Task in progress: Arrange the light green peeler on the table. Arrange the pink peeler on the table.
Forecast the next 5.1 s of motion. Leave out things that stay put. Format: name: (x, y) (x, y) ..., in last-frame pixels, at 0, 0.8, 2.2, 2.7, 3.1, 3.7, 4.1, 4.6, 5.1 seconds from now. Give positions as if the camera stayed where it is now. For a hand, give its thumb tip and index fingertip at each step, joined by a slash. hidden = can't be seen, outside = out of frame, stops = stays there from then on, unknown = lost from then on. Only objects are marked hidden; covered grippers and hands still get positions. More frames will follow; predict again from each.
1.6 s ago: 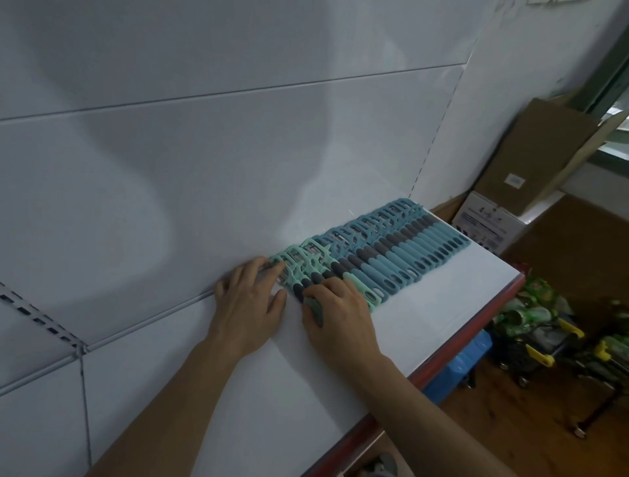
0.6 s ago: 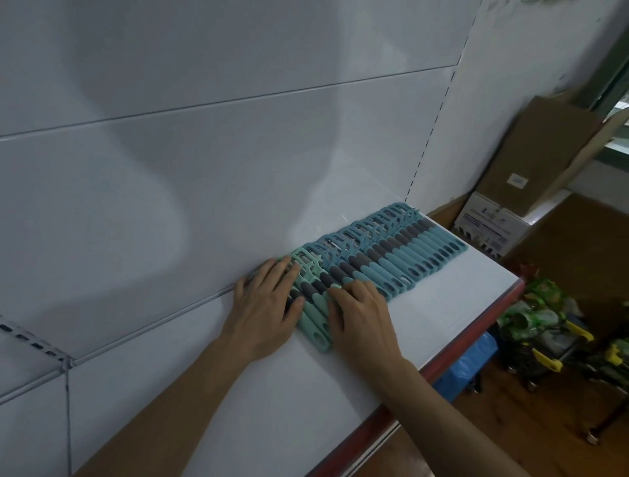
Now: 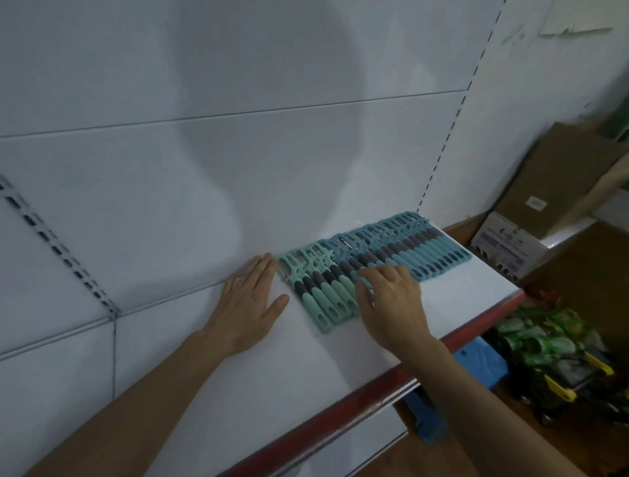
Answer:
left hand: (286, 293)/(272, 258) outside unknown
right hand: (359, 281)/(360, 274) outside unknown

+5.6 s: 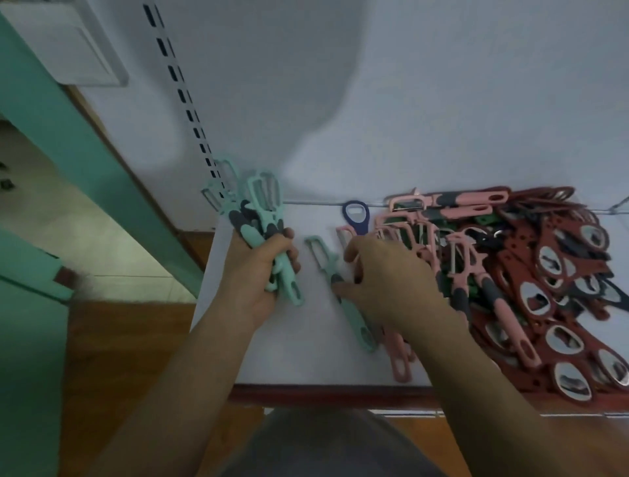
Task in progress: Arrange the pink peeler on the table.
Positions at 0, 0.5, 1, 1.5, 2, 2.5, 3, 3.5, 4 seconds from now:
bunch of light green peelers: (258, 228) (278, 243) (336, 242) (307, 246) (300, 252) (369, 232) outside outside outside
bunch of pink peelers: (391, 300) (391, 300) (391, 300) (387, 286) (400, 256) (472, 215) outside outside outside
light green peeler: (339, 288) (340, 242) (363, 266) hidden hidden hidden hidden hidden hidden
left hand: (293, 242)/(286, 224) (314, 255)/(318, 237) (375, 277)/(381, 256) (346, 263)/(346, 247) (335, 267)/(335, 254) (406, 250)/(416, 244) outside outside outside
right hand: (334, 276)/(346, 255) (338, 245)/(336, 248) (384, 242)/(377, 246) (360, 316)/(426, 244) (409, 287)/(422, 271) (458, 256)/(464, 250) outside outside outside

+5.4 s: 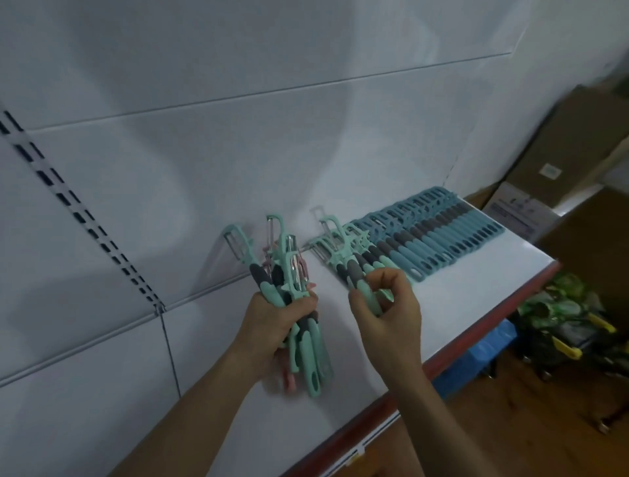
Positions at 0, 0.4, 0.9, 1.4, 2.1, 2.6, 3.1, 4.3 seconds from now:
bunch of light green peelers: (287, 295) (282, 305) (282, 307) (280, 307) (269, 305) (262, 312) (263, 313) (242, 297)
bunch of pink peelers: (295, 315) (289, 321) (290, 324) (292, 326) (289, 321) (282, 328) (282, 327) (266, 331)
light green peeler: (352, 268) (338, 271) (325, 275) (325, 275) (325, 275) hidden hidden hidden
light green peeler: hidden hidden hidden (319, 311) (336, 267) (322, 277) (321, 279) hidden
left hand: (320, 301)/(317, 292) (311, 316)/(313, 308) (309, 310)/(315, 295) (303, 310)/(313, 314) (295, 305)/(301, 310) (289, 315)/(295, 316) (289, 314)/(296, 312) (277, 311)/(279, 311)
right hand: (354, 292)/(365, 285) (347, 288)/(344, 276) (321, 291)/(324, 293) (327, 327)/(329, 314) (331, 276)/(341, 260) (329, 288)/(325, 282) (324, 285)/(323, 277) (319, 292)/(320, 281)

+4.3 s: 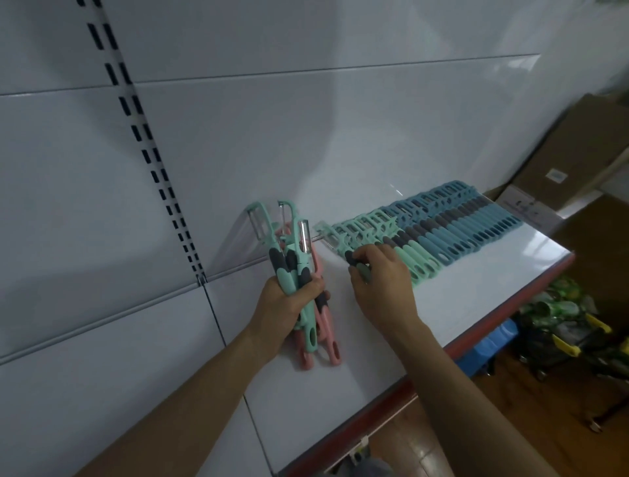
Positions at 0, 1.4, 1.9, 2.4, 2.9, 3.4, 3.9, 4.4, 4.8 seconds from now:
bunch of pink peelers: (313, 300) (312, 299) (312, 300) (313, 297) (303, 301) (305, 299) (295, 303) stops
light green peeler: hidden (327, 273) (345, 266) (341, 267) (341, 268) (341, 269) hidden hidden hidden
light green peeler: hidden hidden hidden hidden (271, 263) (361, 237) (339, 264) (334, 275) (333, 275)
light green peeler: hidden hidden hidden hidden hidden (300, 259) (286, 267) stops
left hand: (325, 281)/(323, 282) (315, 273)/(326, 273) (311, 280)/(326, 280) (312, 280)/(324, 281) (302, 258)/(328, 270) (318, 278)/(330, 277) (301, 293)/(315, 286) stops
right hand: (356, 269)/(357, 259) (327, 292)/(336, 276) (357, 280)/(352, 267) (352, 278)/(345, 266) (285, 315)/(308, 276) (363, 270)/(365, 252) (354, 277)/(358, 266) (346, 287)/(345, 279) (345, 289)/(343, 279)

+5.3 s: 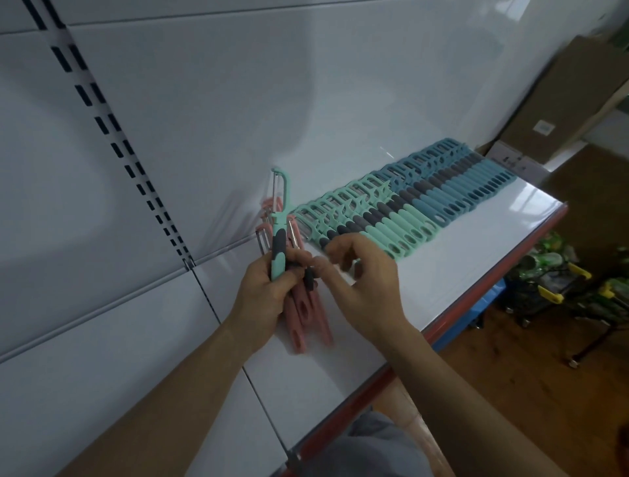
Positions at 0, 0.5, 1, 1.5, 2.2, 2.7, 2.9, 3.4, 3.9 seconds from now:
bunch of pink peelers: (294, 277) (298, 280) (279, 273) (280, 273) (280, 272) (269, 264) (267, 268) (243, 284) (245, 282)
light green peeler: (279, 240) (331, 221) (326, 243) (321, 251) (320, 252) (320, 253) hidden hidden hidden
pink peeler: hidden hidden hidden hidden (323, 262) (336, 253) (315, 263) (294, 269) (286, 267)
left hand: (304, 269)/(310, 262) (305, 268)/(324, 262) (299, 269)/(303, 267) (298, 268)/(305, 264) (296, 277)/(295, 282) (283, 270)/(291, 276) (282, 271)/(292, 279) (260, 289)/(264, 297) (259, 288)/(262, 298)
right hand: (317, 255)/(329, 252) (324, 226)/(324, 232) (343, 260)/(335, 243) (332, 262)/(325, 255) (319, 254)/(314, 245) (335, 264)/(330, 245) (326, 269)/(315, 257) (314, 267)/(307, 261) (306, 262)/(304, 259)

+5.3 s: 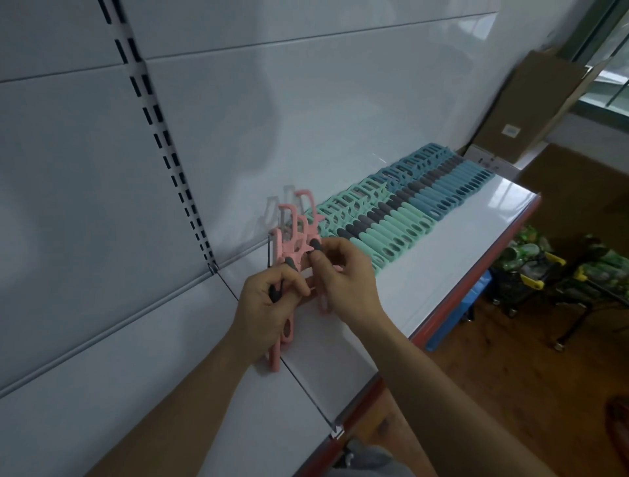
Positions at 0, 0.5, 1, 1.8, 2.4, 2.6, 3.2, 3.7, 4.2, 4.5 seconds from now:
bunch of pink peelers: (285, 275) (254, 276) (258, 277) (259, 277) (258, 276) (259, 277) (259, 278) (261, 278) (286, 287) (289, 284)
left hand: (301, 284)/(306, 294) (272, 274)/(282, 275) (274, 276)/(282, 277) (276, 276)/(285, 278) (275, 276)/(287, 279) (276, 277)/(285, 278) (274, 276)/(284, 278) (278, 275)/(287, 278) (300, 287)/(309, 292) (306, 283)/(314, 289)
right hand: (314, 251)/(312, 251) (325, 261)/(322, 247) (313, 265)/(313, 258) (317, 261)/(325, 262) (315, 263)/(324, 260) (321, 260)/(326, 260) (325, 274)/(313, 273) (317, 263)/(315, 260) (303, 266)/(303, 257) (307, 274)/(304, 248)

